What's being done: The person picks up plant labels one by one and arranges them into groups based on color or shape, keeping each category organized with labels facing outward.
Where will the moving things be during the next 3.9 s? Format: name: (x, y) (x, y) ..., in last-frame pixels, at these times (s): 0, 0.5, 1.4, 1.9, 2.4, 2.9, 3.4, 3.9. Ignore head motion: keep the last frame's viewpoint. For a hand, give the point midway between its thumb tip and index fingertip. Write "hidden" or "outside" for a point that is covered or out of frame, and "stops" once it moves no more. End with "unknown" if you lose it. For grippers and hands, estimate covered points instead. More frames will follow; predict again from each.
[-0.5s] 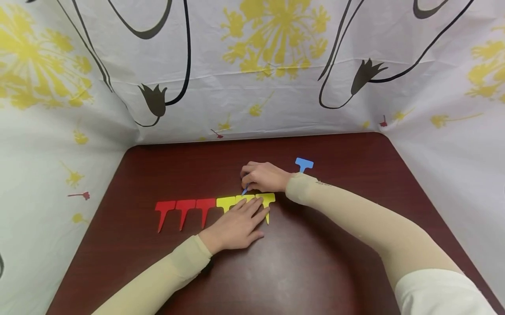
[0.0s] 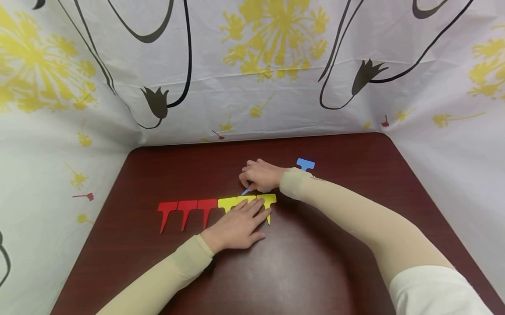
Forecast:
blue T-shaped plant label: (249, 187) (249, 176) (289, 186) (284, 192) (285, 200) stops
right hand: (252, 190) (254, 177) (285, 178) (296, 204) (290, 203) (291, 206) (290, 205) (289, 182)

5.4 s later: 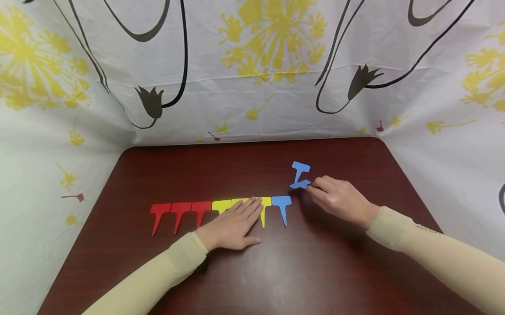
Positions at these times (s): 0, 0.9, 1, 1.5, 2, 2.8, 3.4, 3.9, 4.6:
blue T-shaped plant label: (302, 185) (303, 203) stops
blue T-shaped plant label: (300, 169) (300, 169) (300, 169) (300, 169) (300, 169) (294, 167) (292, 168) (296, 166) (318, 186)
right hand: (314, 192) (310, 210) (310, 208) (309, 207) (307, 189) (307, 186) (307, 186) (319, 174) (332, 200)

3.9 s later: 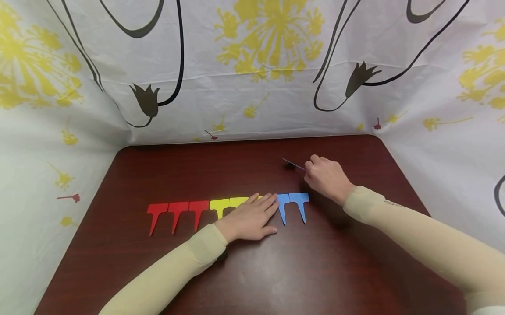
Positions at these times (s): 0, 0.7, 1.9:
blue T-shaped plant label: (294, 164) (316, 185) (320, 198)
right hand: (316, 172) (330, 199) (334, 220)

